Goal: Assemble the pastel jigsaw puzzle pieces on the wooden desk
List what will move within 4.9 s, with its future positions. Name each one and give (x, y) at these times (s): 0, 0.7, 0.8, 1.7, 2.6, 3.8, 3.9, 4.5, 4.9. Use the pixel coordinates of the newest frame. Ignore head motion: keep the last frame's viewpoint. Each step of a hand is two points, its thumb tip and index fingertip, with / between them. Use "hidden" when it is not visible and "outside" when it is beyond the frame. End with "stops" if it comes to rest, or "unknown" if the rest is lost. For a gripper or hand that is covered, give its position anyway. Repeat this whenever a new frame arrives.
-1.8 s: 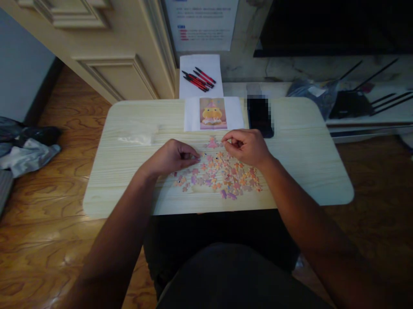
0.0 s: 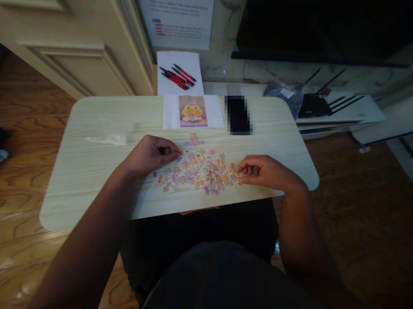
left hand: (181, 157)/(180, 157) (181, 156)/(178, 157) (181, 156)/(178, 156) (182, 153)/(186, 151) (184, 156)/(185, 160) (184, 155)/(184, 159) (185, 155)/(184, 159) (190, 152)/(193, 156) (190, 142)/(194, 143)
right hand: (239, 181)/(240, 176) (238, 185)/(241, 184) (234, 178)/(233, 173) (198, 151)/(196, 147) (220, 173)/(217, 174) (211, 152)/(205, 154) (207, 153)/(203, 154) (212, 148)/(210, 150) (209, 151)/(209, 153)

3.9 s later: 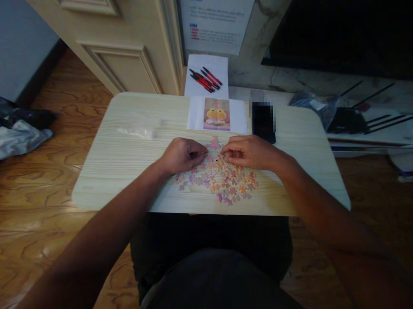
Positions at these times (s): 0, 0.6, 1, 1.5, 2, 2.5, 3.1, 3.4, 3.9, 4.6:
pale pink puzzle piece: hidden hidden hidden hidden (234, 156) (222, 151) (219, 150) (213, 150) (207, 151) (210, 153)
left hand: (204, 157)/(203, 161) (211, 154)/(212, 159) (212, 144)/(215, 145) (207, 140)/(209, 142) (207, 140)/(210, 142) (216, 153)/(220, 150) (216, 154)/(218, 153) (210, 152)/(211, 154) (206, 153)/(205, 156) (207, 153)/(208, 156)
right hand: (227, 158)/(222, 158) (232, 153)/(230, 155) (229, 156)/(229, 158) (235, 165)/(235, 161) (232, 160)/(235, 156) (222, 154)/(224, 149) (219, 155)/(223, 150) (223, 152)/(225, 149) (230, 157)/(224, 161) (216, 157)/(214, 154)

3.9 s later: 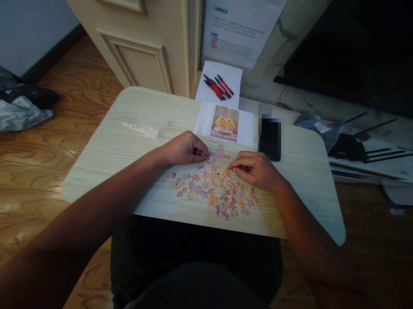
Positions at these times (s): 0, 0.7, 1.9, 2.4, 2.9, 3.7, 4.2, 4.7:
right hand: (233, 169)/(227, 171) (219, 167)/(217, 163) (220, 165)/(219, 163) (219, 164)/(219, 163) (223, 166)/(220, 164) (229, 168)/(227, 167) (226, 180)/(221, 176) (226, 180)/(223, 177)

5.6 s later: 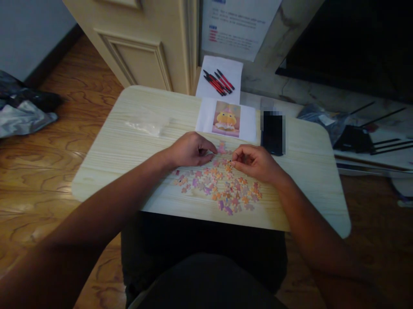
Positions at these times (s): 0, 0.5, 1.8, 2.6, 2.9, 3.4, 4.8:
yellow puzzle piece with black dot: (230, 161) (233, 153) (230, 154) (229, 157) (229, 157) (228, 157) (224, 160)
left hand: (211, 156)/(216, 158) (208, 151)/(213, 154) (208, 152)/(212, 156) (208, 154)/(207, 160) (209, 153)/(207, 160) (208, 153)/(210, 158) (218, 160)/(217, 163)
right hand: (231, 164)/(234, 163) (234, 156)/(237, 156) (230, 159)/(230, 155) (229, 161)/(228, 156) (229, 161)/(230, 158) (229, 161)/(231, 159) (227, 161)/(232, 156)

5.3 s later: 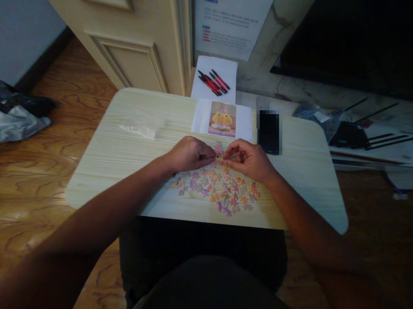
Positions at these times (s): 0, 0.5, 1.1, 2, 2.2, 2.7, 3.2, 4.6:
right hand: (222, 163)/(228, 155) (222, 159)/(225, 156) (221, 159)/(225, 156) (222, 160)/(223, 156) (222, 161)/(223, 155) (222, 161)/(224, 156) (223, 161)/(223, 155) (231, 172)/(230, 172)

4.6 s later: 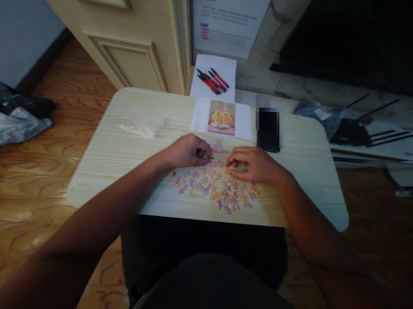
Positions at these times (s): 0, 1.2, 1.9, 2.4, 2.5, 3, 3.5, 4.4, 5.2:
yellow puzzle piece with black dot: (213, 160) (214, 160) (215, 161) (217, 161) (217, 161) (218, 160) (228, 155) stops
right hand: (231, 170)/(230, 170) (231, 174)/(228, 170) (223, 166)/(222, 162) (220, 167)/(221, 165) (220, 167)/(221, 166) (221, 166)/(222, 167) (233, 159)/(229, 156) stops

